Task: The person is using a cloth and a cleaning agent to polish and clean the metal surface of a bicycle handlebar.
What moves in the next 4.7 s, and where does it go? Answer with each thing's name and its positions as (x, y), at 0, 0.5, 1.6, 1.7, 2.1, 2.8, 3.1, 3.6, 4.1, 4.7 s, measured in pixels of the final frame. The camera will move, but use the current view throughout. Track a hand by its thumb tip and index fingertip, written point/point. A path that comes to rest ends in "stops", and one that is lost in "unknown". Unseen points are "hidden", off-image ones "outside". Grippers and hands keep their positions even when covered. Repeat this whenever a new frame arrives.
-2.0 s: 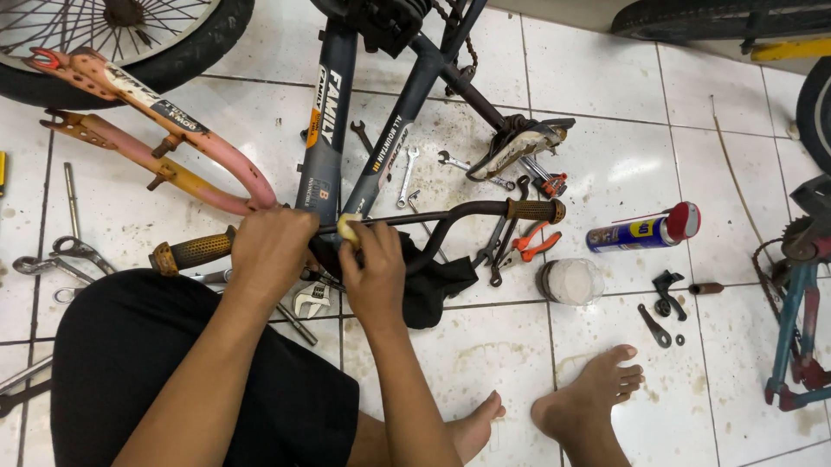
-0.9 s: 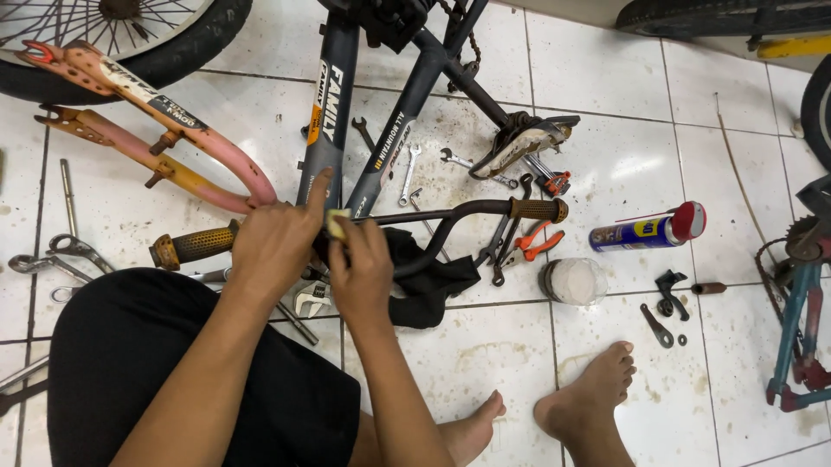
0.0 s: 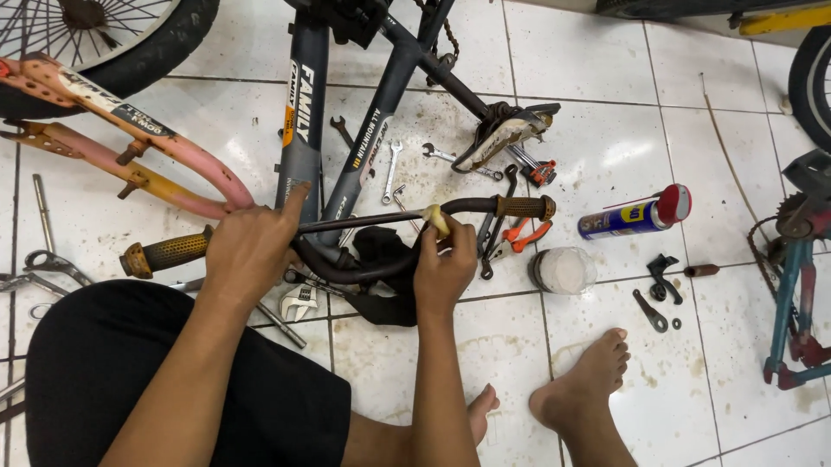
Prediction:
small yellow polishing cloth: (436, 219) (432, 215) (355, 221) (337, 226) (385, 221) (447, 204) (453, 206) (432, 214) stops
left hand: (287, 264)/(294, 190) (284, 262)/(293, 197) (279, 259)/(291, 211) (281, 256)/(291, 210) (280, 258)/(291, 208) (279, 257)/(291, 201) (277, 255)/(290, 199) (280, 255)/(291, 198) (281, 259)/(295, 207) (284, 258)/(291, 207)
right hand: (433, 227)/(439, 216) (430, 223)/(435, 213) (357, 235)/(353, 215) (342, 239)/(332, 222) (381, 228)/(379, 214) (446, 213)/(449, 199) (447, 213)/(453, 199) (427, 220)/(430, 207) (430, 217)/(430, 207) (438, 215)/(439, 211)

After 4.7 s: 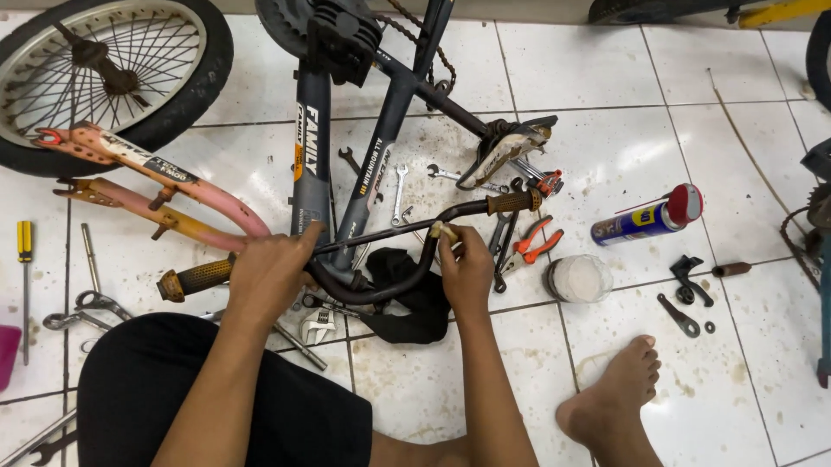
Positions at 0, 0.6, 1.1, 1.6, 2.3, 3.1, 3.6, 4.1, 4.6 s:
black bicycle handlebar with brown grips: (370, 237) (365, 238) (364, 237) (364, 237) (366, 214) (366, 211) (364, 204) (362, 201) (356, 198)
small yellow polishing cloth: (441, 231) (424, 263) (417, 274) (425, 264) (421, 245) (389, 261) (382, 259) (403, 247) (406, 242)
left hand: (303, 286)/(307, 239) (302, 286)/(306, 235) (302, 287)/(309, 234) (305, 285)/(311, 235) (309, 276)/(307, 223) (313, 274)/(308, 225) (317, 272)/(309, 223) (318, 273)/(307, 219) (315, 266)/(305, 215)
right hand: (445, 234)/(446, 231) (422, 272)/(427, 272) (418, 279)/(424, 283) (426, 266)/(431, 270) (422, 252)/(429, 258) (388, 269)/(393, 262) (384, 271)/(389, 262) (405, 255)/(412, 247) (412, 251)/(414, 245)

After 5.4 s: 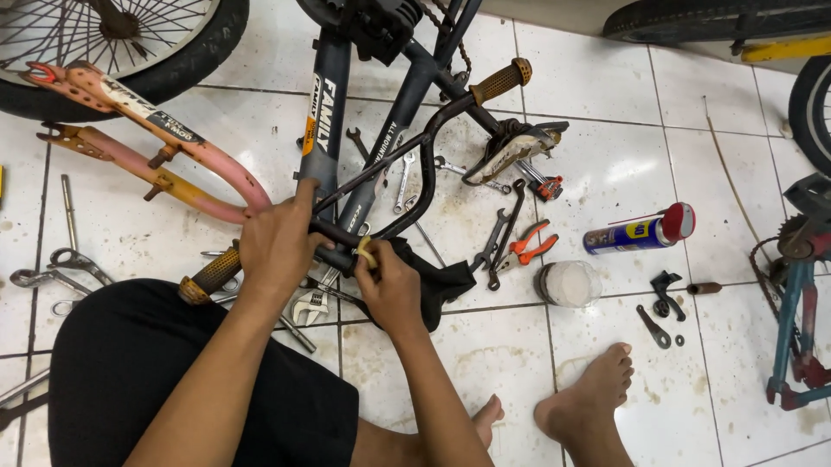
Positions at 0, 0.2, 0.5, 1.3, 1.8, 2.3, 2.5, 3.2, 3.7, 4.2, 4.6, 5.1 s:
black bicycle handlebar with brown grips: (367, 174) (367, 172) (368, 173) (368, 175) (370, 179) (367, 175) (366, 175) (372, 184) (371, 184) (373, 183) (382, 173) (387, 173)
small yellow polishing cloth: (366, 249) (393, 235) (364, 239) (390, 236) (374, 242) (369, 238) (389, 237) (389, 231) (382, 230) (386, 227) (358, 225) (359, 227)
left hand: (318, 243)/(311, 190) (323, 244)/(312, 192) (324, 246)/(312, 193) (328, 247)/(312, 190) (328, 250)/(312, 191) (330, 248)/(313, 190) (330, 246)/(313, 190) (321, 245)/(308, 190) (327, 240)/(322, 184) (286, 272)/(274, 266) (300, 269)/(288, 256) (301, 267)/(293, 261)
right hand: (363, 256)/(366, 252) (397, 241)/(402, 237) (360, 253)/(360, 244) (393, 242)/(394, 238) (372, 251)/(375, 247) (367, 249)/(371, 246) (391, 247)/(392, 245) (397, 233)/(397, 229) (388, 234)/(389, 234) (394, 233)/(394, 230) (355, 237)/(352, 230) (358, 237)/(358, 228)

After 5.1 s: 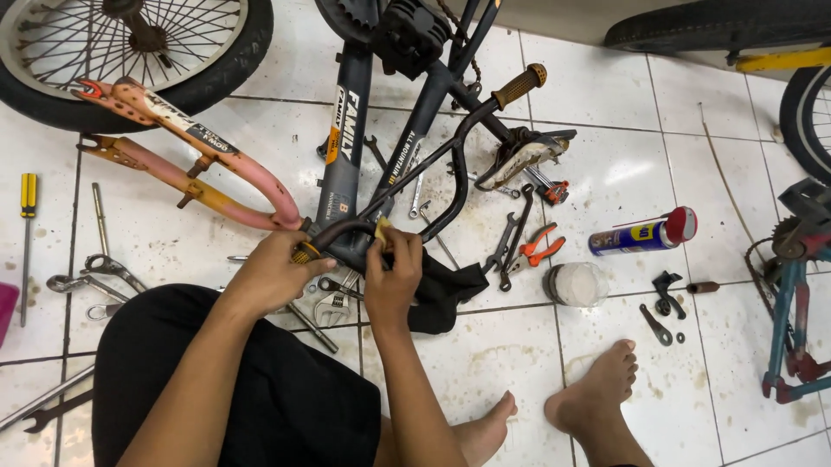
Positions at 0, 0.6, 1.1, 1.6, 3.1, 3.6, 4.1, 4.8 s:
small yellow polishing cloth: (382, 230) (382, 203) (354, 208) (325, 223) (390, 231) (382, 210) (359, 218) (325, 230)
left hand: (327, 269)/(317, 263) (328, 267)/(316, 258) (329, 269)/(316, 260) (322, 269)/(315, 255) (319, 266)/(313, 236) (326, 268)/(314, 234) (319, 265)/(307, 232) (318, 264)/(305, 238)
right hand: (381, 239)/(381, 230) (387, 215)/(381, 205) (364, 220)/(353, 212) (335, 234)/(322, 225) (392, 244)/(390, 234) (386, 220)/(378, 209) (348, 239)/(333, 230) (336, 240)/(322, 225)

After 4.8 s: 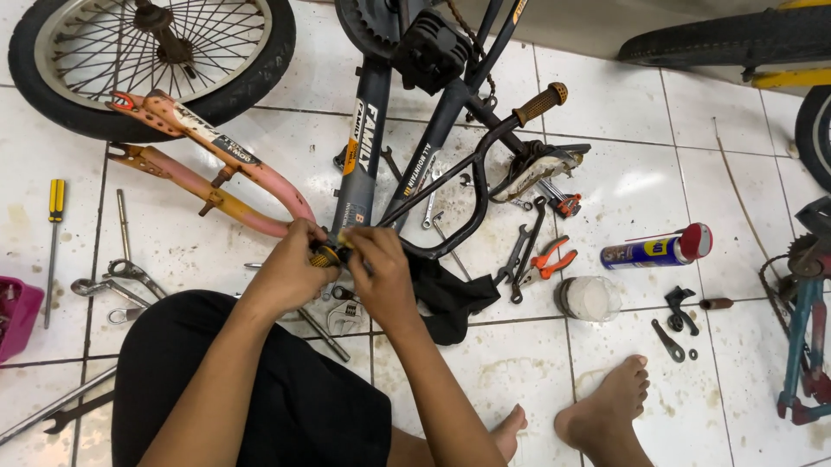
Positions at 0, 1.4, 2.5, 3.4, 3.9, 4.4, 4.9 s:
small yellow polishing cloth: (344, 239) (445, 256) (367, 227) (340, 237) (350, 234) (365, 226) (405, 217)
right hand: (355, 249)/(342, 233) (446, 265)/(443, 253) (373, 243)/(365, 235) (347, 255)/(335, 251) (356, 252)/(350, 247) (378, 235)/(371, 228) (406, 228)/(400, 211)

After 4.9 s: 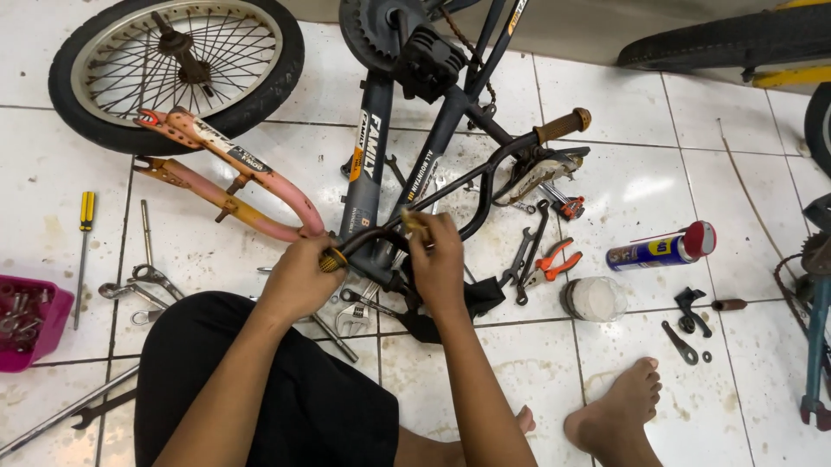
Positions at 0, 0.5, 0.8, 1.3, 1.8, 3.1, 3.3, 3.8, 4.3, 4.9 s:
black bicycle handlebar with brown grips: (438, 195) (455, 198) (451, 209) (443, 213) (441, 218) (441, 220) (440, 221) (436, 222) (429, 231) (418, 238)
small yellow polishing cloth: (412, 222) (456, 192) (448, 206) (436, 217) (346, 234) (343, 246) (391, 216) (428, 216) (455, 219) (397, 225)
left hand: (344, 277)/(341, 252) (337, 245)/(340, 231) (331, 237)/(335, 229) (322, 246)/(317, 260) (319, 252)/(320, 254) (320, 256)/(323, 260) (321, 259)/(320, 263) (330, 269)/(316, 261) (327, 270)/(312, 265) (360, 265)/(350, 244)
right hand: (413, 232)/(406, 216) (459, 206)/(494, 181) (449, 216)/(471, 193) (438, 226)/(444, 208) (347, 252)/(337, 237) (346, 263)/(340, 254) (401, 230)/(395, 227) (427, 223)/(422, 216) (455, 229)/(452, 219) (399, 241)/(395, 227)

